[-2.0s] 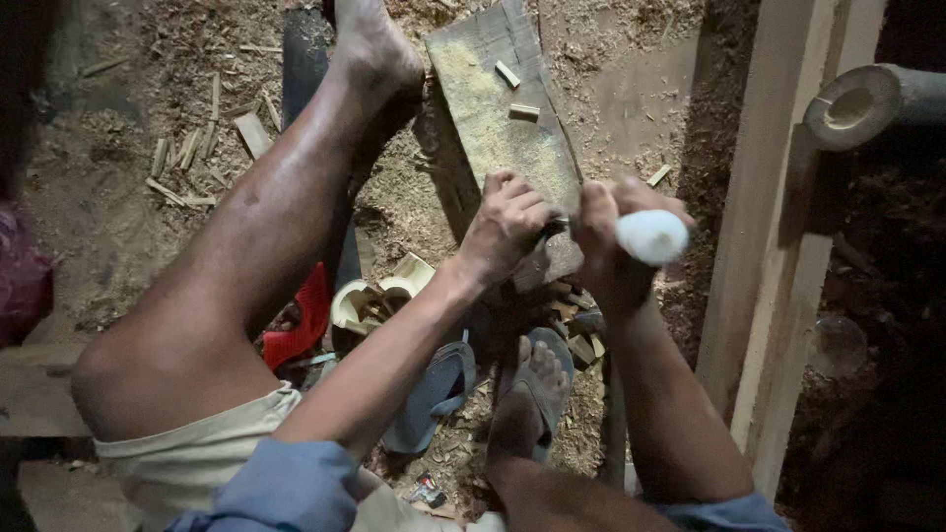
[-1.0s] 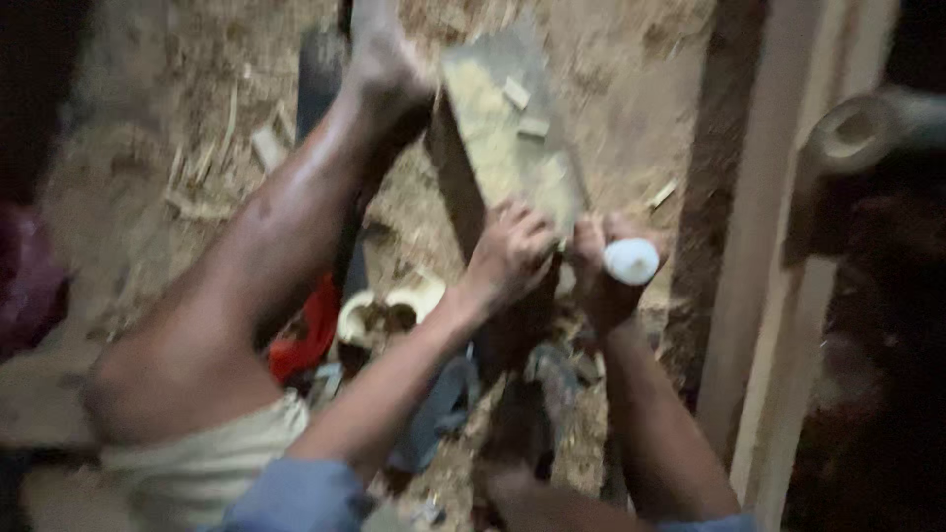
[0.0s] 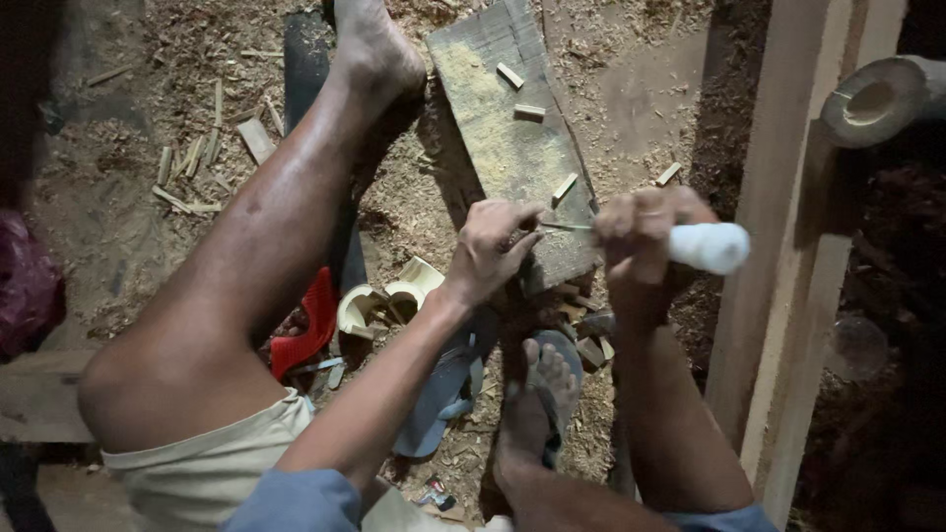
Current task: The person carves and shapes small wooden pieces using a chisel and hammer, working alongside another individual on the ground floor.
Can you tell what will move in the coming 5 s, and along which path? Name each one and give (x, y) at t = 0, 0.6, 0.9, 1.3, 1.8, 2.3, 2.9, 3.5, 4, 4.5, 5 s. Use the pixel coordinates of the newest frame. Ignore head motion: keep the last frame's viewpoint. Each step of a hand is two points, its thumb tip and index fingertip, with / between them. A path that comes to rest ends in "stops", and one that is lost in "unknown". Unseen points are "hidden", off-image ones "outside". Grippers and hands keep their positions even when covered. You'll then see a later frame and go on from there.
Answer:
white-handled chisel: (680, 242) (666, 242) (661, 242) (655, 245) (656, 245) (629, 254) (618, 267) (635, 247) (713, 241) (692, 262) (691, 260)
small bamboo peg: (529, 226) (531, 233) (535, 235) hidden hidden hidden hidden hidden (543, 212) (553, 211) (563, 211)
small bamboo offcut: (565, 186) (565, 186) (565, 186) (565, 186) (565, 186) (565, 186) (565, 186) (565, 186) (565, 186) (586, 162) (559, 96)
left hand: (544, 231)/(543, 208) (542, 236)/(533, 230) (543, 234)/(539, 229) (543, 239)/(545, 232) (538, 243)/(544, 232) (541, 243)/(542, 232) (540, 250)/(540, 241) (557, 209)/(562, 204) (545, 230)/(546, 198) (549, 188)/(555, 187) (562, 211)/(563, 206)
right hand: (650, 197)/(656, 222) (631, 198)/(644, 230) (625, 195)/(637, 227) (619, 200)/(628, 232) (620, 197)/(631, 232) (593, 187)/(598, 233) (580, 212)/(591, 244) (560, 228)/(569, 234) (693, 219)/(691, 230) (666, 216)/(670, 240) (668, 222)/(668, 240)

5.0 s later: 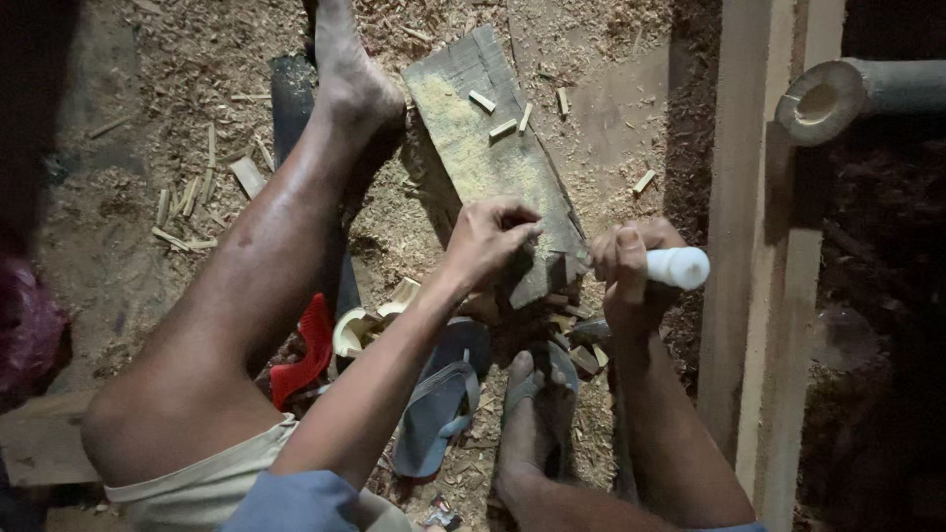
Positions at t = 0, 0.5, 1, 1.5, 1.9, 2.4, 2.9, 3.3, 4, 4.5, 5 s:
white-handled chisel: (656, 266) (653, 234) (604, 237) (583, 227) (603, 221) (591, 214) (611, 214) (619, 212) (576, 209) (620, 191) (582, 214)
left hand: (536, 226)/(537, 221) (546, 232)/(525, 226) (539, 238)/(533, 229) (535, 229)/(525, 218) (535, 225)/(529, 218) (534, 220)/(525, 212) (532, 221)/(523, 210) (537, 230)/(527, 222) (531, 217)/(521, 208) (538, 208)/(529, 207) (524, 225)/(519, 219)
right hand: (631, 232)/(633, 248) (616, 204)/(629, 231) (567, 202)/(581, 233) (549, 200)/(561, 220) (536, 206)/(551, 231) (548, 195)/(562, 216) (541, 197)/(560, 211) (536, 207)/(552, 214) (541, 202)/(556, 234) (532, 213)/(538, 232) (564, 202)/(559, 216)

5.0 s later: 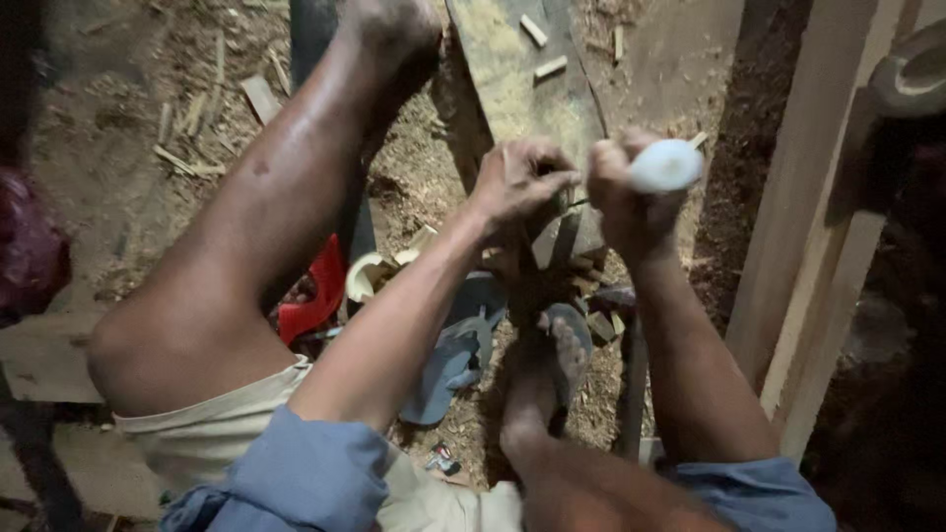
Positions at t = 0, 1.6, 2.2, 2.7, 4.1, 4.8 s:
white-handled chisel: (646, 171) (716, 174) (681, 176) (644, 152) (664, 149) (650, 141)
right hand: (629, 155)/(617, 171) (604, 150)/(619, 173) (596, 137)/(623, 139) (611, 137)/(618, 146) (603, 137)/(610, 153) (610, 135)/(623, 129)

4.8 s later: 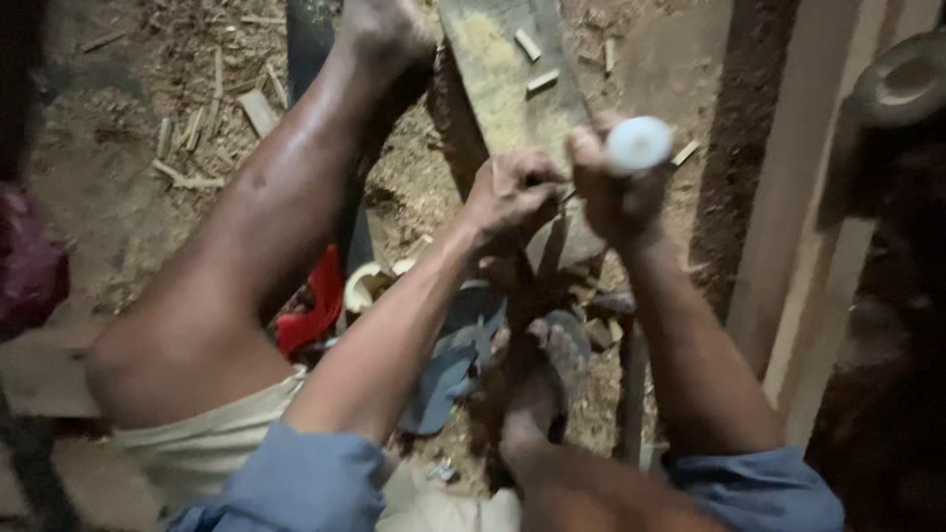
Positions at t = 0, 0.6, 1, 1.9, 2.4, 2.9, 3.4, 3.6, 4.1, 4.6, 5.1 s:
white-handled chisel: (625, 152) (635, 192) (722, 247) (783, 250) (783, 250) (783, 250) (783, 250) (783, 250) (665, 203) (724, 264) (753, 208)
small bamboo peg: hidden (569, 198) (547, 153) (558, 256) (937, 295) (912, 289) hidden hidden hidden hidden hidden
small bamboo peg: hidden hidden hidden hidden hidden hidden hidden hidden (522, 213) (539, 197) (555, 194)
left hand: (555, 190)/(559, 178) (563, 189)/(560, 174) (540, 142)/(541, 149) (549, 256)/(554, 252) (525, 239)/(530, 233) (564, 285)/(564, 274) (568, 259)/(572, 255) (575, 260)/(590, 241) (536, 225)/(524, 212) (550, 208)/(540, 196) (562, 199)/(548, 184)
right hand: (596, 147)/(609, 141) (595, 171)/(609, 192) (737, 226)/(714, 230) (571, 260)/(560, 259) outside/(941, 298) (725, 306)/(714, 311) (652, 346)/(649, 333) (606, 317)/(602, 293) (639, 230)/(691, 196) (724, 272)/(741, 255) (694, 193)/(695, 179)

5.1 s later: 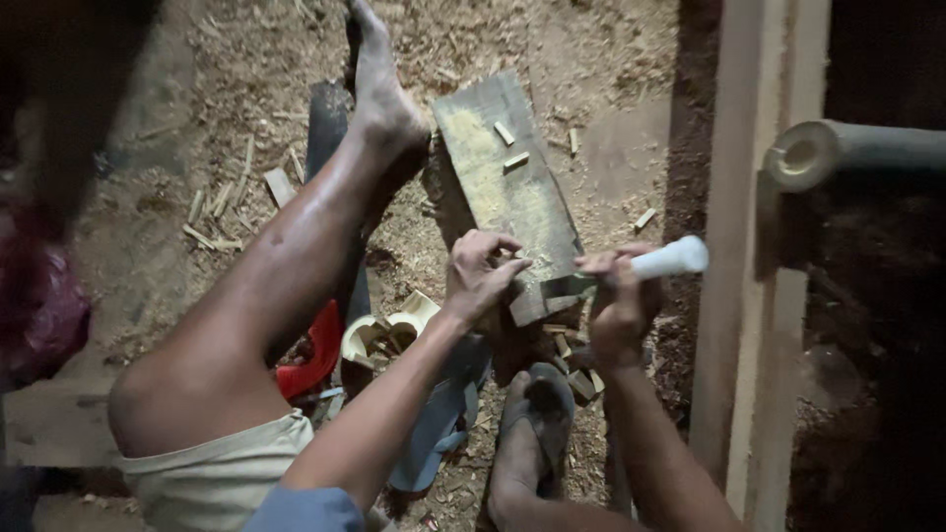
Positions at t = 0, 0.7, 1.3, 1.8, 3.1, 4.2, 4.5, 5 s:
white-handled chisel: (639, 267) (579, 239) (525, 234) (548, 248) (522, 236) (542, 251) (518, 259) (552, 278)
left hand: (528, 263)/(516, 250) (529, 279)/(535, 267) (534, 273)/(535, 267) (540, 277)/(534, 270) (525, 242)/(536, 241) (529, 269)/(532, 256) (525, 270)/(531, 270) (530, 275)/(533, 264)
right hand: (628, 258)/(629, 247) (591, 231)/(592, 262) (556, 241)/(573, 255) (573, 238)/(593, 247) (543, 263)/(553, 283) (548, 246)/(552, 256) (580, 257)/(589, 279) (558, 255)/(569, 267)

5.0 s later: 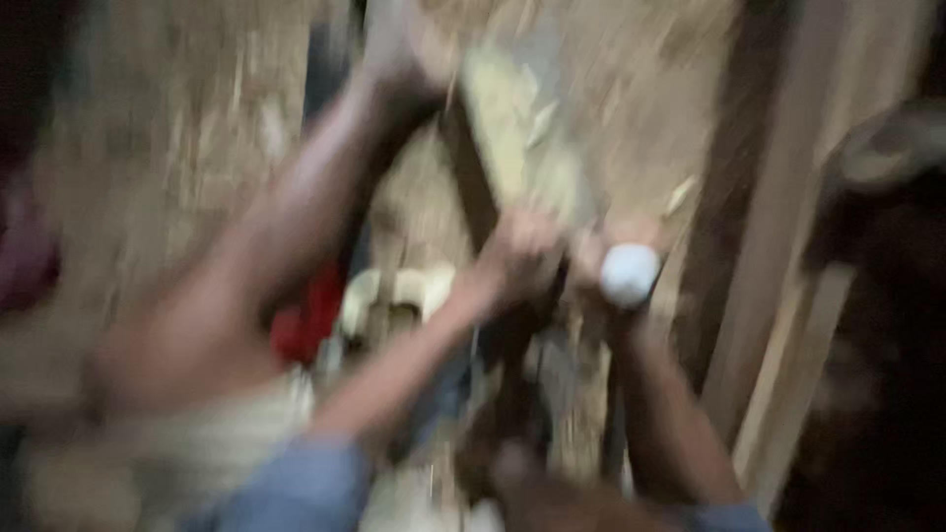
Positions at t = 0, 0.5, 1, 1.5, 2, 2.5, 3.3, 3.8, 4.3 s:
white-handled chisel: (622, 272) (740, 281) (695, 270) (674, 267) (673, 267) (697, 294) (678, 248) (761, 263) (785, 297)
small bamboo peg: hidden (573, 249) (577, 246) (575, 251) (574, 252) (577, 251) (574, 231) (571, 219) hidden
left hand: (559, 245)/(564, 234) (564, 247)/(565, 196) (557, 244)/(560, 201) (556, 245)/(562, 237) (556, 248)/(563, 235) (562, 252)/(569, 237) (568, 216)/(573, 206) (576, 228)/(579, 204) (574, 236)/(592, 232)
right hand: (600, 229)/(611, 243) (696, 242)/(716, 248) (646, 235)/(663, 260) (631, 232)/(645, 262) (629, 230)/(646, 267) (634, 238)/(644, 275) (707, 208)/(715, 241) (727, 218)/(738, 245) (746, 253)/(755, 277)

